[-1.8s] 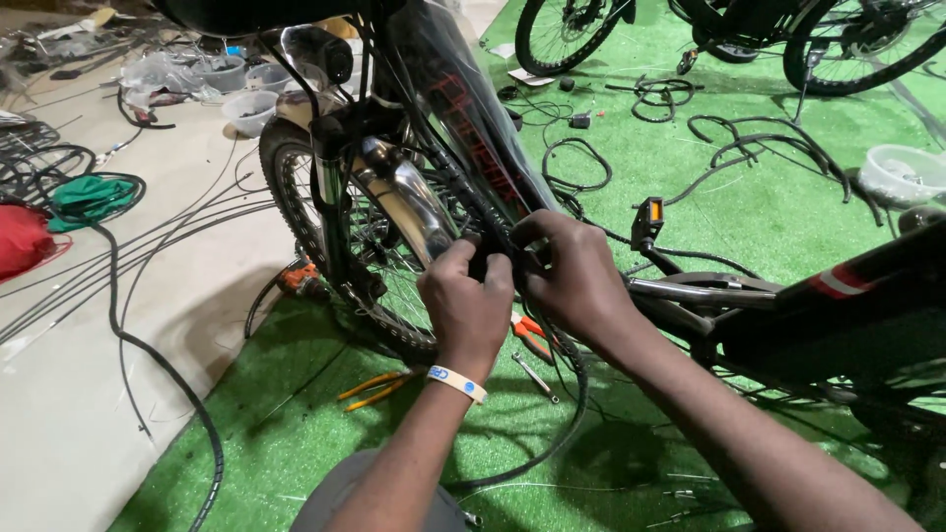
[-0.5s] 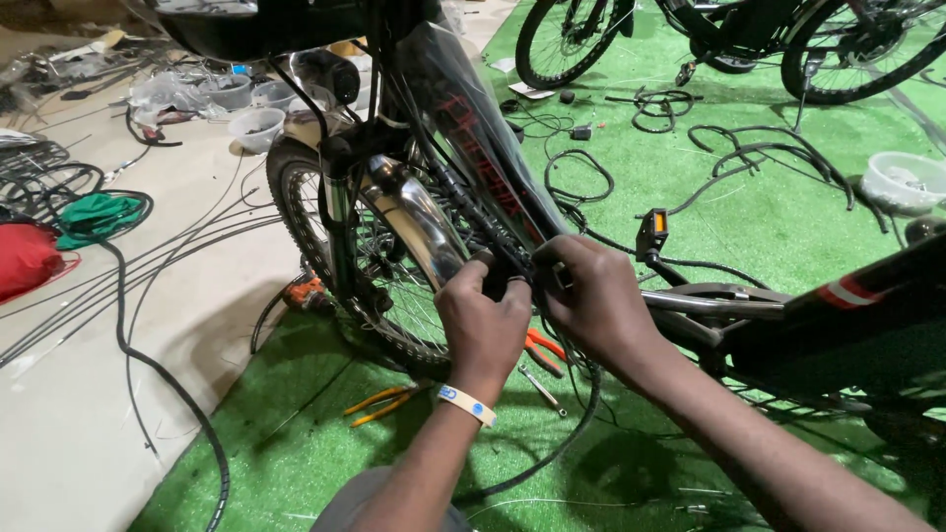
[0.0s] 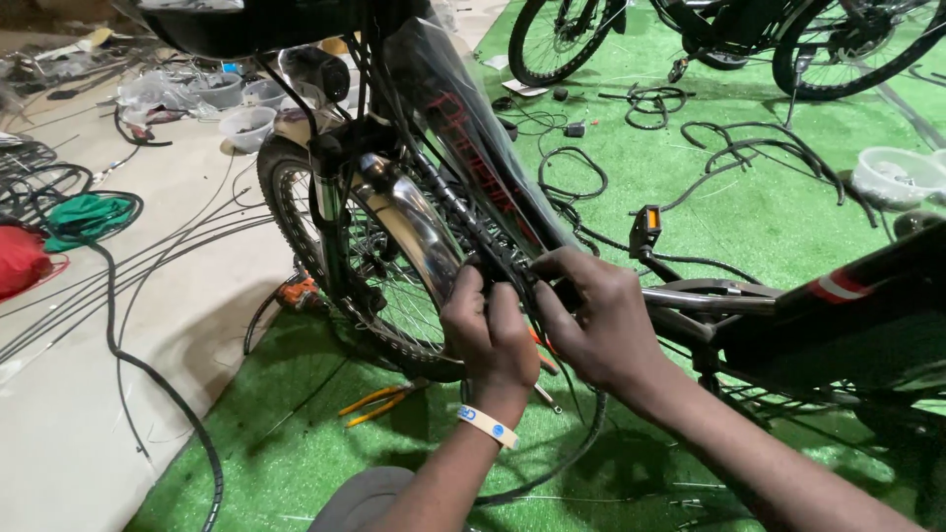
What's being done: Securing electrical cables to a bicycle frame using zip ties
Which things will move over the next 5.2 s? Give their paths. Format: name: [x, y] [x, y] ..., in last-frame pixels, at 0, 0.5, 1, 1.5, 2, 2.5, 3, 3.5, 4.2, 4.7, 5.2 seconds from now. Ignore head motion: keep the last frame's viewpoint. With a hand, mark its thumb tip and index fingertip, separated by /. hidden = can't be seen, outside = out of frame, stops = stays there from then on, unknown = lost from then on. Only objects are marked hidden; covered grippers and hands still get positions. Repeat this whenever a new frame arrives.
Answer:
black cable bundle: [492, 251] [491, 253] [491, 244] [490, 241] [490, 256] [486, 261] [477, 270] [503, 261] [514, 265] [508, 267] [505, 273]
black spiral cable wrap: [596, 421] [599, 429] [598, 428] [602, 429] [590, 432] [583, 439] [587, 442] [587, 425] [590, 427] [597, 415] [591, 422]
left hand: [504, 290]/[513, 282] [505, 290]/[503, 290] [495, 272]/[502, 262] [495, 275]/[515, 258] [487, 277]/[459, 250] [501, 301]/[500, 278] [501, 308]/[511, 291] [507, 297]/[507, 302] [509, 296]/[516, 285] [522, 306]/[521, 288] [505, 309]/[504, 303]
right hand: [543, 286]/[533, 268] [539, 279]/[527, 272] [531, 280]/[523, 271] [532, 281]/[527, 273] [534, 314]/[519, 277] [528, 307]/[517, 289] [515, 321]/[503, 290] [534, 305]/[522, 261] [538, 292]/[536, 273] [543, 297]/[537, 281] [537, 301]/[531, 283]

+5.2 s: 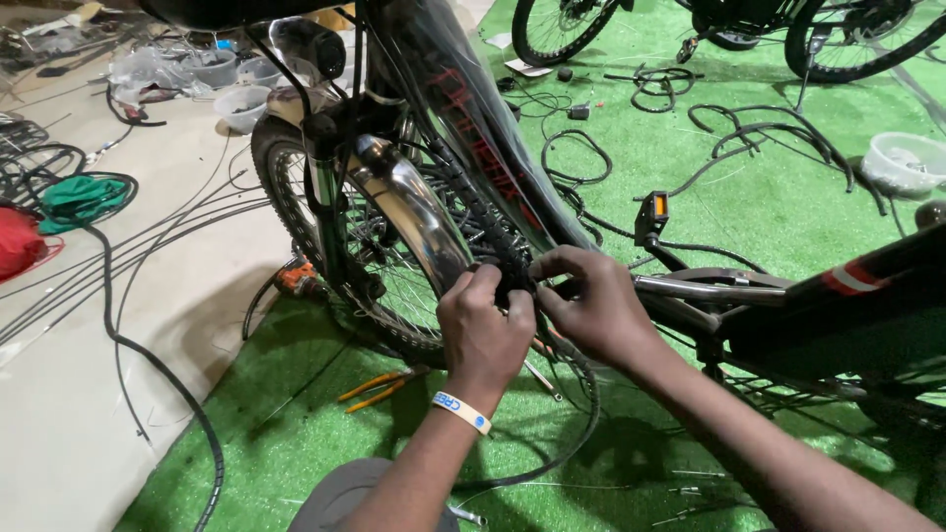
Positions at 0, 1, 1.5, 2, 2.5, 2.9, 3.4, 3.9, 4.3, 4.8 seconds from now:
black cable bundle: [507, 259] [499, 252] [502, 282] [515, 282] [507, 285] [528, 278] [529, 292] [523, 296] [533, 288] [522, 299]
black spiral cable wrap: [594, 411] [603, 413] [601, 429] [610, 429] [603, 433] [618, 422] [607, 422] [610, 422] [616, 417] [618, 430]
left hand: [507, 295]/[505, 289] [511, 298]/[509, 280] [533, 324]/[531, 296] [539, 321]/[546, 300] [522, 326]/[510, 331] [546, 318]/[538, 305] [557, 323]/[553, 312] [546, 327]/[555, 307] [535, 330]/[539, 335] [553, 338]/[553, 319]
right hand: [539, 287]/[534, 269] [546, 295]/[537, 293] [559, 346]/[547, 310] [572, 331]/[555, 303] [558, 339]/[549, 313] [556, 315]/[558, 307] [581, 329]/[564, 312] [583, 333]/[567, 317] [580, 312]/[574, 298] [579, 359]/[580, 330]

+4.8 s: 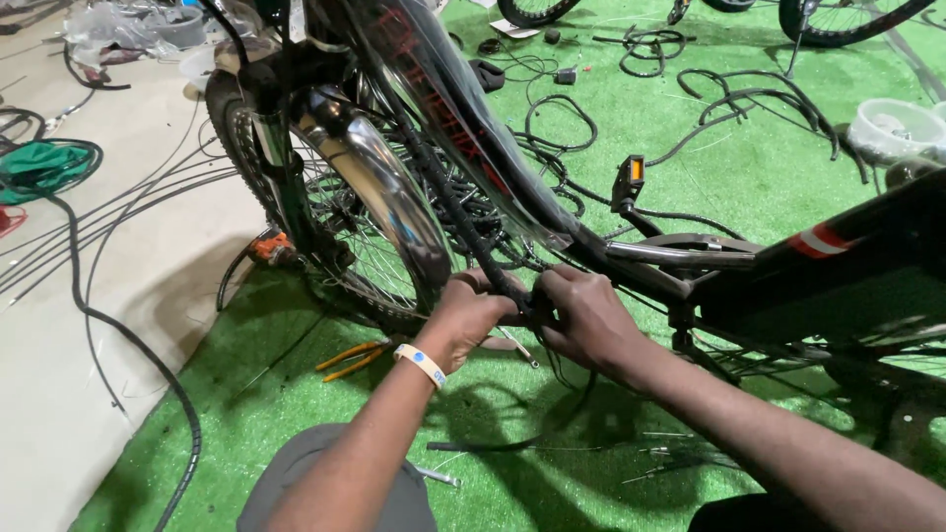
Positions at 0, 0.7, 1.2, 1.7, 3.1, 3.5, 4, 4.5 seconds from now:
black cable bundle: [489, 270] [487, 275] [491, 268] [499, 279] [520, 277] [533, 274] [526, 283] [520, 275]
black spiral cable wrap: [582, 399] [591, 420] [588, 410] [594, 404] [636, 406] [634, 408] [557, 305] [589, 369]
left hand: [520, 308]/[521, 290] [512, 326]/[505, 338] [520, 303]/[511, 316] [509, 307]/[500, 335] [552, 316]/[557, 304] [564, 298]/[568, 289] [492, 269]/[486, 266] [531, 303]/[529, 311]
right hand: [548, 330]/[548, 301] [537, 343]/[534, 315] [552, 329]/[540, 303] [536, 311]/[529, 303] [560, 297]/[555, 295] [568, 301]/[563, 298] [561, 303]/[550, 295] [566, 293]/[557, 282]

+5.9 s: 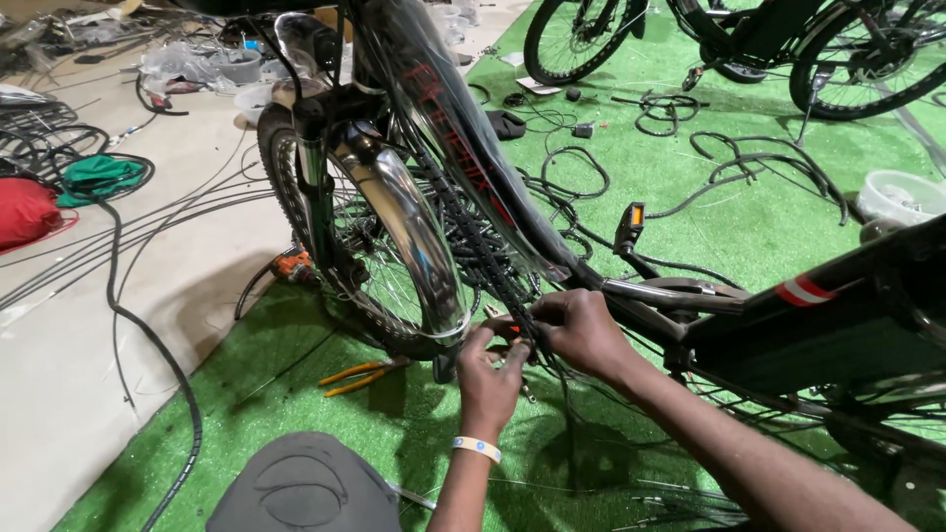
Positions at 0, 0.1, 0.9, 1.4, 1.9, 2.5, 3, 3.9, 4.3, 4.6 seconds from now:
black cable bundle: [508, 296] [511, 297] [501, 292] [501, 292] [501, 296] [503, 298] [507, 293] [488, 302] stops
left hand: [524, 346]/[516, 324] [527, 338]/[516, 323] [510, 342]/[520, 339] [520, 340]/[519, 336] [509, 322]/[521, 349] [507, 326]/[516, 355] [525, 346]/[514, 321] [503, 346]/[512, 340] stops
right hand: [536, 323]/[528, 317] [539, 324]/[532, 317] [538, 344]/[527, 325] [548, 345]/[534, 324] [554, 351]/[538, 331] [561, 338]/[535, 328] [553, 346]/[538, 329] [539, 345]/[528, 338] [542, 358]/[524, 344] [543, 358]/[526, 342]

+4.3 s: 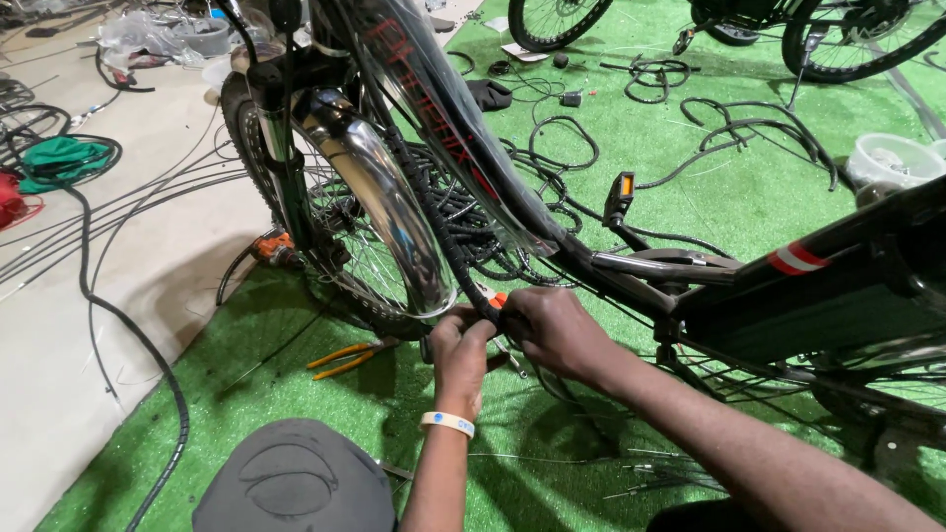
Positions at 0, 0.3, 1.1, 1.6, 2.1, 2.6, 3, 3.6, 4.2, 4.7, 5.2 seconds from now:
black cable bundle: [469, 287] [470, 287] [467, 288] [493, 279] [481, 281] [495, 282] [487, 284] [490, 286] [491, 287] [484, 292] [471, 290]
black spiral cable wrap: [547, 384] [549, 385] [543, 383] [538, 363] [547, 367] [541, 373] [537, 368] [529, 341] [521, 333] [532, 368] [515, 334]
left hand: [496, 322]/[492, 315] [495, 326]/[494, 320] [501, 335]/[500, 334] [502, 325]/[509, 321] [506, 329]/[505, 324] [505, 332]/[511, 323] [503, 338]/[509, 321] [512, 337]/[512, 316] [512, 336]/[509, 324] [497, 337]/[503, 334] [499, 337]/[505, 328]
right hand: [530, 336]/[512, 323] [531, 336]/[513, 321] [514, 325]/[513, 317] [513, 317]/[522, 315] [523, 315]/[521, 303] [530, 333]/[522, 322] [528, 346]/[525, 317] [536, 334]/[527, 310] [540, 336]/[529, 325] [526, 342]/[520, 323] [527, 341]/[524, 323]

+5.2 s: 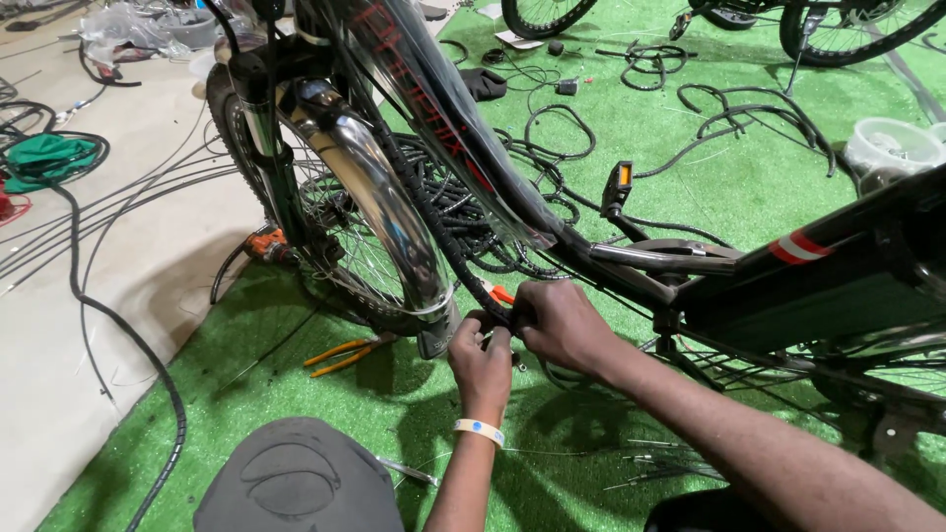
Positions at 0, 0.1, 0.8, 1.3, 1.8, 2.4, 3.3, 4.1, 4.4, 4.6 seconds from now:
black cable bundle: [470, 284] [469, 284] [477, 277] [496, 281] [493, 284] [473, 290] [480, 289] [474, 291] [475, 294] [487, 296]
left hand: [500, 330]/[506, 321] [502, 332]/[503, 318] [502, 335]/[503, 336] [506, 330]/[515, 331] [511, 337]/[512, 328] [504, 349]/[513, 329] [502, 343]/[508, 328] [504, 354]/[508, 351] [509, 348]/[513, 341] [513, 351]/[516, 341]
right hand: [529, 334]/[524, 316] [530, 335]/[526, 316] [527, 334]/[522, 311] [535, 332]/[529, 317] [536, 339]/[537, 331] [536, 338]/[530, 327] [538, 340]/[533, 334] stops

